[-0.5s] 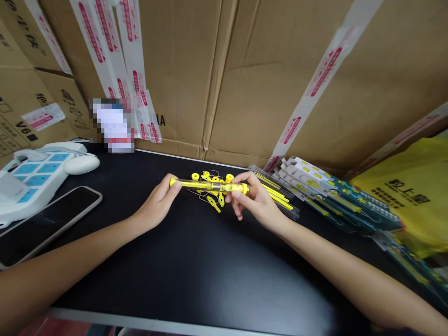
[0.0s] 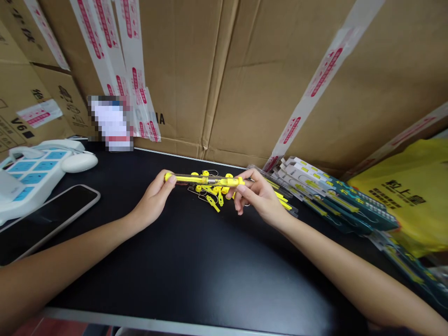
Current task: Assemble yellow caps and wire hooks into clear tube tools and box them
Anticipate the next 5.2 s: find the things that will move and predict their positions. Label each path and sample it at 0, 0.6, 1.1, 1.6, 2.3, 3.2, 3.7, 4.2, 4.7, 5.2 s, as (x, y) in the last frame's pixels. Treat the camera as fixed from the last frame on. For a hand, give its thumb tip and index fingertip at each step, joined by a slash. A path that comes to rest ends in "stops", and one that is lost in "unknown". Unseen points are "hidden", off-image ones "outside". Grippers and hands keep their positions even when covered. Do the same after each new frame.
clear tube tool with yellow plunger: (204, 180) (204, 180) (204, 186) (202, 189) (201, 184) (194, 172) (193, 175) (200, 183) (203, 187) (204, 189)
yellow end cap: hidden hidden hidden hidden hidden hidden hidden (249, 185) (246, 193) (244, 195)
left hand: (176, 177)/(177, 184) (180, 176)/(180, 180) (178, 180)/(180, 182) (185, 181)/(182, 185) (181, 175)/(178, 183) (173, 170)/(171, 181) (173, 171)/(171, 180) (181, 178)/(178, 185) (185, 180)/(181, 186) (184, 180)/(180, 187)
right hand: (238, 185)/(242, 182) (235, 189)/(240, 182) (231, 197)/(238, 187) (228, 204)/(238, 193) (231, 200)/(236, 179) (226, 195)/(224, 191) (191, 192)/(191, 182) (249, 190)/(251, 185) (243, 198)/(247, 192) (243, 195)/(245, 190)

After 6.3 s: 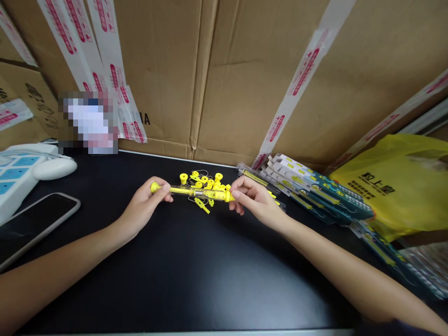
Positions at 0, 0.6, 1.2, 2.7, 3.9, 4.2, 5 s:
right hand: (232, 191)/(233, 194) (230, 193)/(233, 194) (231, 193)/(233, 198) (232, 194)/(235, 202) stops

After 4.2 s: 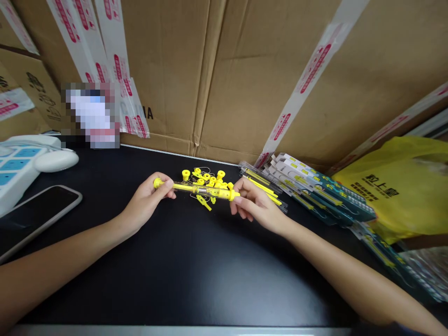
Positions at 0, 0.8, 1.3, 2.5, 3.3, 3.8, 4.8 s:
right hand: (232, 196)/(237, 198) (235, 190)/(237, 201) (233, 193)/(237, 204) (234, 194)/(237, 204) (232, 195)/(235, 200) (232, 195)/(235, 203) (236, 191)/(233, 208)

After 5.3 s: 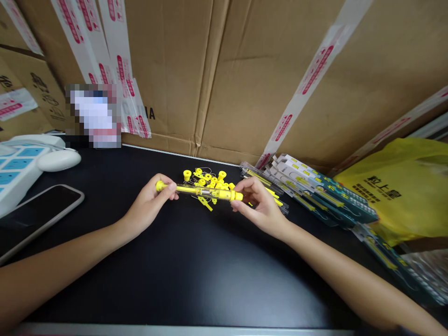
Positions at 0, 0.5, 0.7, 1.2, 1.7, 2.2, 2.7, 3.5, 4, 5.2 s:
left hand: (176, 183)/(173, 190) (177, 185)/(174, 190) (177, 183)/(174, 190) (177, 182)/(173, 190) (177, 182)/(173, 190) (176, 182)/(170, 182) (178, 185)/(171, 183) (176, 180)/(171, 184) (175, 180)/(171, 184) (174, 178)/(178, 176)

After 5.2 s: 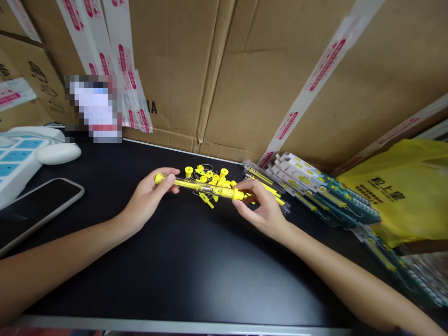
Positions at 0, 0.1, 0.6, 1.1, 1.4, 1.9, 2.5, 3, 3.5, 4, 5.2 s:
left hand: (176, 174)/(180, 172) (177, 175)/(180, 172) (180, 184)/(177, 170) (180, 186)/(171, 181) (181, 186)/(170, 182) (182, 185)/(172, 182) (182, 186)/(172, 183) stops

